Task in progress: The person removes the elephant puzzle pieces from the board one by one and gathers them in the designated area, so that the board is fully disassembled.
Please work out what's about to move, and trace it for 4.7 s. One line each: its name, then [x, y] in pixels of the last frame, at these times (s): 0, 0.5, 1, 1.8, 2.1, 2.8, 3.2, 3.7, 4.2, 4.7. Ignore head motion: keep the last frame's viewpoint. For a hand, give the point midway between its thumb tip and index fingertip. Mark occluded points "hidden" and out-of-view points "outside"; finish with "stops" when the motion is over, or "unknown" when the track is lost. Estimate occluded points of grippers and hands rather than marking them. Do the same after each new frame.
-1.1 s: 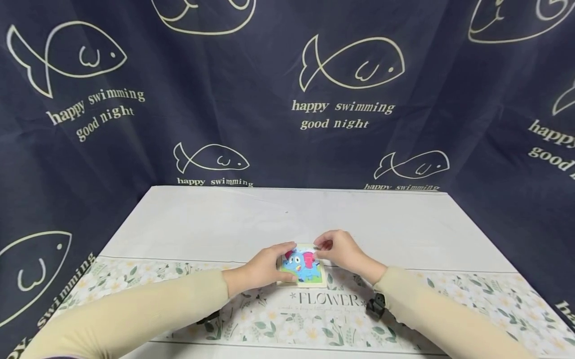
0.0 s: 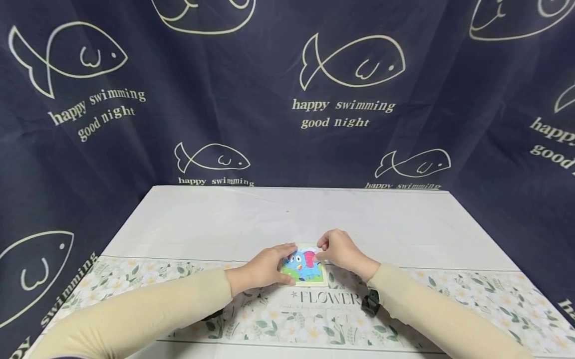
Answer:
white and pink corner puzzle piece: [314, 252] [314, 253] [314, 252] [314, 252] [314, 252] [314, 251] [313, 250] [311, 245] [311, 236] [313, 220]
right hand: [323, 254] [324, 255] [323, 254] [325, 254] [324, 252] [323, 247] [322, 247] [320, 241] [321, 232] [323, 216]

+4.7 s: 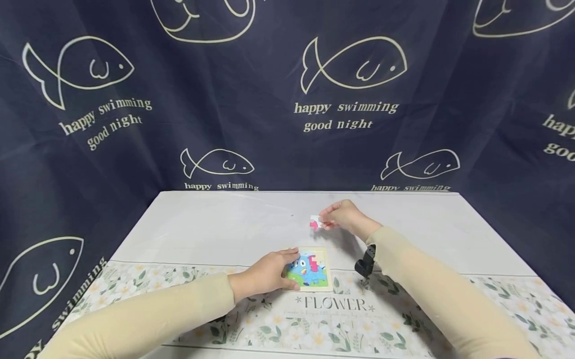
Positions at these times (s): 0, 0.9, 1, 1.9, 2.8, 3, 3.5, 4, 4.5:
white and pink corner puzzle piece: [316, 223] [324, 209] stops
right hand: [326, 220] [334, 204] [334, 204] [333, 205] [336, 205] [335, 206] [335, 211] [337, 215] [336, 223]

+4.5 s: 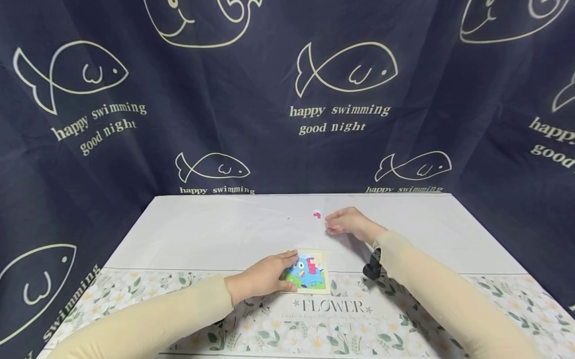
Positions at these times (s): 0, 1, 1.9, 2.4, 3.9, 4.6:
pink, blue and white puzzle piece: [315, 270] [315, 270] [314, 270] [315, 269] [315, 255] [323, 237]
right hand: [332, 225] [324, 261] [323, 266] [324, 268] [324, 252] [332, 235]

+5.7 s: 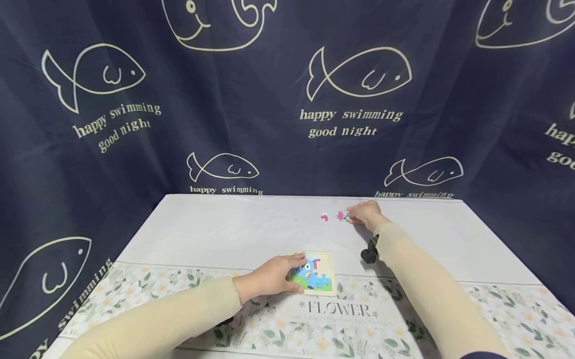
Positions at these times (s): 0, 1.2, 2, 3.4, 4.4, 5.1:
right hand: [354, 214] [355, 212] [357, 210] [340, 235] [327, 262] [326, 273]

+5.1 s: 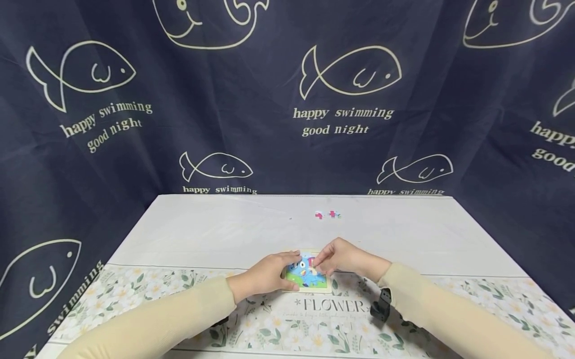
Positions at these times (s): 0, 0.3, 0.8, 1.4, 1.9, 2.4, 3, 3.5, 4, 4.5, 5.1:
blue and green corner puzzle piece: [319, 281] [319, 281] [320, 281] [320, 281] [321, 280] [322, 278] [324, 262] [333, 245] [347, 227] [351, 215] [354, 212]
right hand: [321, 270] [320, 271] [321, 271] [321, 270] [322, 269] [325, 268] [330, 255] [340, 239] [353, 222] [359, 212] [361, 209]

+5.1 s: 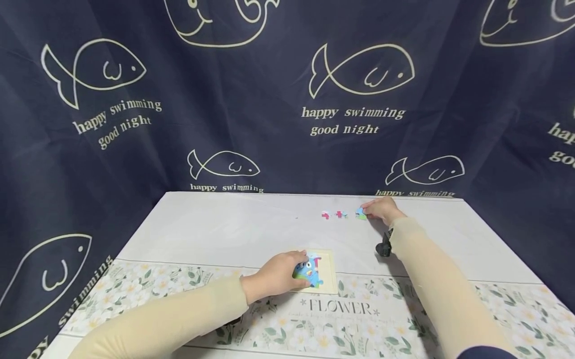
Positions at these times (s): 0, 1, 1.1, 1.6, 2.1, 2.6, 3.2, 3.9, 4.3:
right hand: [369, 210] [366, 213] [367, 213] [372, 210] [371, 211] [354, 221] [338, 235] [328, 249] [327, 252]

